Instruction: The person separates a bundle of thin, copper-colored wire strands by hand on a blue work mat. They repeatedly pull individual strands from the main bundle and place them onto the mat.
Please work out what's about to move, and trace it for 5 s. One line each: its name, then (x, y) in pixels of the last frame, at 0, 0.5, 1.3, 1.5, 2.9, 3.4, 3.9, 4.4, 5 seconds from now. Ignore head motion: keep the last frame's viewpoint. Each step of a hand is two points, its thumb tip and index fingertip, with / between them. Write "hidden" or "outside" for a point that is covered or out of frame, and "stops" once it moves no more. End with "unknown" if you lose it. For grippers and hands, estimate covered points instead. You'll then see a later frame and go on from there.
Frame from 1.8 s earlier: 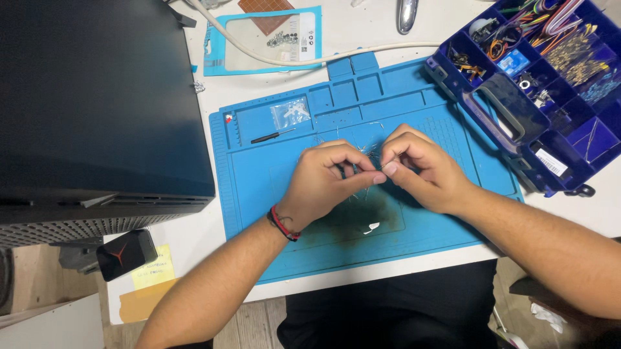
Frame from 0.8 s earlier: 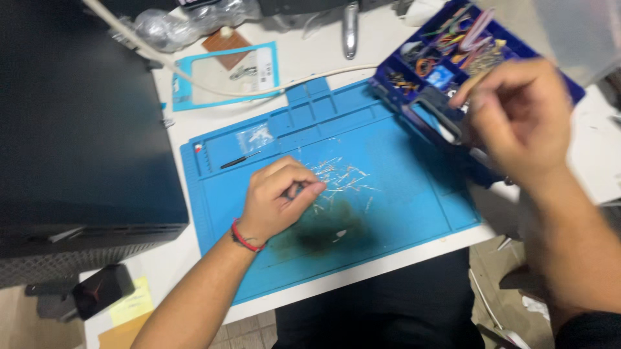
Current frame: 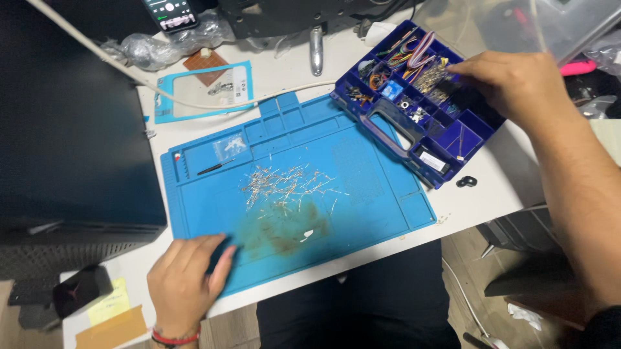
small component with thin leads: hidden hidden hidden hidden (273, 161) (485, 76) hidden hidden hidden
thin copper-colored wire strand: hidden hidden hidden hidden hidden hidden hidden (260, 164) (274, 161)
left hand: (234, 246)/(224, 237) (221, 267)/(212, 264) (258, 183)/(261, 172) (262, 188)/(264, 182) (265, 169)/(266, 162) (272, 183)/(257, 186) (237, 175)/(242, 171) (253, 171)/(249, 176) (267, 159)/(269, 157)
right hand: (468, 76)/(453, 70) (298, 193)/(294, 166) (286, 190)/(278, 178) (286, 182)/(278, 168) (282, 153)/(279, 154) (491, 74)/(496, 73) (446, 85)/(448, 63) (285, 147)/(284, 146) (276, 179)/(277, 161)

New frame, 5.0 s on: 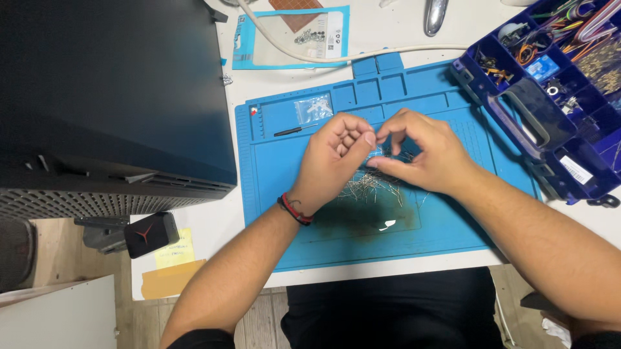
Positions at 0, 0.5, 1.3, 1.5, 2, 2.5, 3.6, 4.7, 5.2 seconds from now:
thin copper-colored wire strand: (376, 139) (382, 138) (389, 156) (393, 163) (391, 159) (391, 149) (400, 118) (379, 136) (382, 136)
left hand: (370, 135)/(371, 132) (374, 140)/(371, 131) (378, 156)/(374, 151) (380, 162)/(378, 158) (380, 162)/(381, 153) (379, 154)/(379, 145) (361, 152)/(362, 151) (371, 136)/(374, 132) (376, 139)/(380, 134)
right hand: (373, 159)/(379, 138) (389, 138)/(391, 140) (391, 155)/(398, 156) (397, 160)/(405, 165) (399, 154)/(404, 157) (401, 146)/(404, 149) (412, 115)/(414, 118) (384, 139)/(382, 131) (390, 133)/(389, 132)

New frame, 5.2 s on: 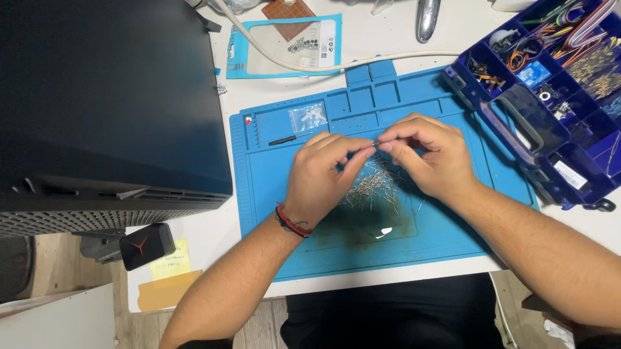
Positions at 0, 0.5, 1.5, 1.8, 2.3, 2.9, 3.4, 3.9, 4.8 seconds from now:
thin copper-colored wire strand: (376, 144) (383, 138) (376, 144) (374, 146) (374, 145) (372, 149) (373, 152) (392, 130) (374, 146)
left hand: (369, 148)/(373, 143) (350, 133)/(351, 128) (370, 147)/(373, 144) (368, 144)/(374, 140) (365, 145)/(371, 141) (366, 150)/(370, 147) (364, 152)/(371, 149) (362, 144)/(369, 137) (365, 148)/(370, 144)
right hand: (383, 141)/(382, 140) (393, 131)/(395, 130) (383, 146)/(388, 119) (379, 145)/(379, 141) (376, 145)/(378, 142) (372, 149)/(374, 147) (374, 148)/(377, 152) (397, 129)/(400, 130) (376, 145)/(378, 143)

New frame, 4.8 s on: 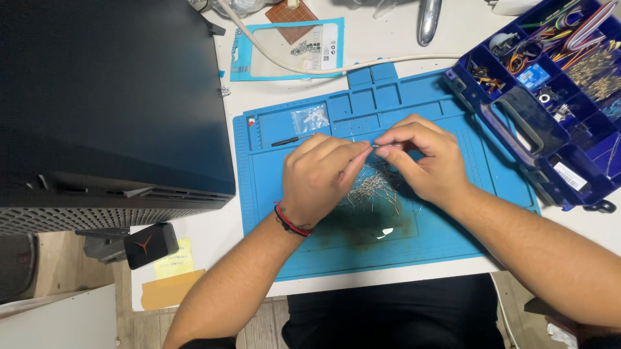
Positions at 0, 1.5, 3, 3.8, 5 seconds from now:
thin copper-colored wire strand: (375, 146) (374, 145) (375, 152) (374, 151) (387, 139)
right hand: (377, 145)/(378, 143) (380, 142)/(379, 139) (381, 147)/(381, 144) (378, 149)/(379, 145) (398, 137)/(395, 132)

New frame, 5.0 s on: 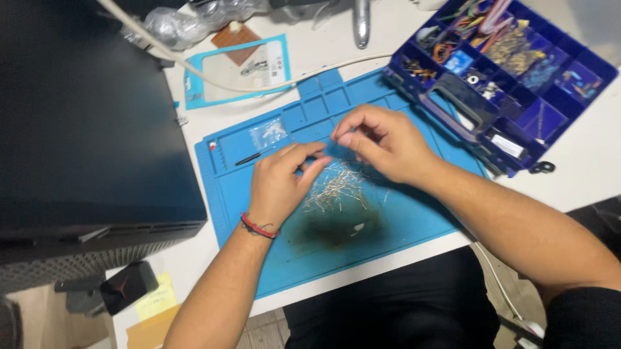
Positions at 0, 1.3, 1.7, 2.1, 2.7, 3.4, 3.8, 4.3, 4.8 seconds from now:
bundle of thin wire-lead components: (337, 182) (334, 183) (325, 172) (319, 160) (323, 158) (320, 159) (319, 155) (312, 161) (311, 167)
thin copper-colored wire strand: hidden hidden hidden hidden hidden hidden hidden (344, 141) (332, 157)
left hand: (325, 159)/(326, 148) (326, 200)/(317, 171) (319, 174)/(306, 175) (307, 159)/(300, 169) (315, 155)/(320, 150) (325, 156)/(330, 148) (326, 154)/(326, 145) (327, 157)/(324, 150) (326, 160)/(329, 154)
right hand: (342, 136)/(338, 132) (353, 205)/(330, 160) (335, 177)/(340, 168) (335, 159)/(330, 144) (335, 159)/(333, 137) (333, 164)/(330, 121) (331, 153)/(341, 152) (344, 142)/(359, 147) (332, 158)/(338, 155)

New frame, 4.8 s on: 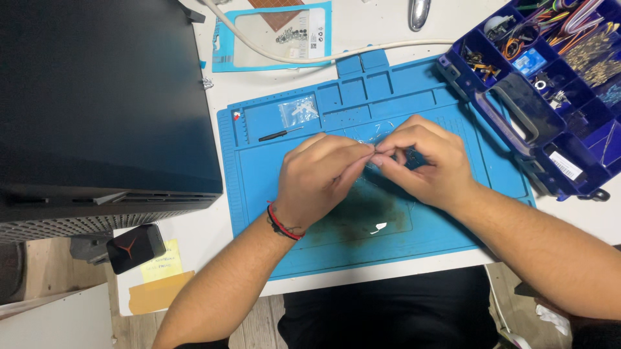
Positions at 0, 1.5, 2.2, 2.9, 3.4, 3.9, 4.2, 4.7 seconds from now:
thin copper-colored wire strand: (375, 151) (373, 154) (377, 158) (378, 158) (388, 135) (383, 115) (391, 118) (376, 138)
left hand: (368, 154)/(373, 149) (366, 152)/(368, 152) (372, 158)/(373, 155) (373, 160)/(372, 156) (360, 162)/(363, 149) (369, 166)/(377, 150) (363, 160)/(363, 160) (358, 139)/(362, 135)
right hand: (373, 153)/(381, 151) (376, 154)/(376, 151) (379, 153)/(383, 153) (378, 151)/(387, 154) (397, 128)/(398, 130) (396, 117)/(399, 114) (394, 117)/(406, 118) (381, 136)/(388, 105)

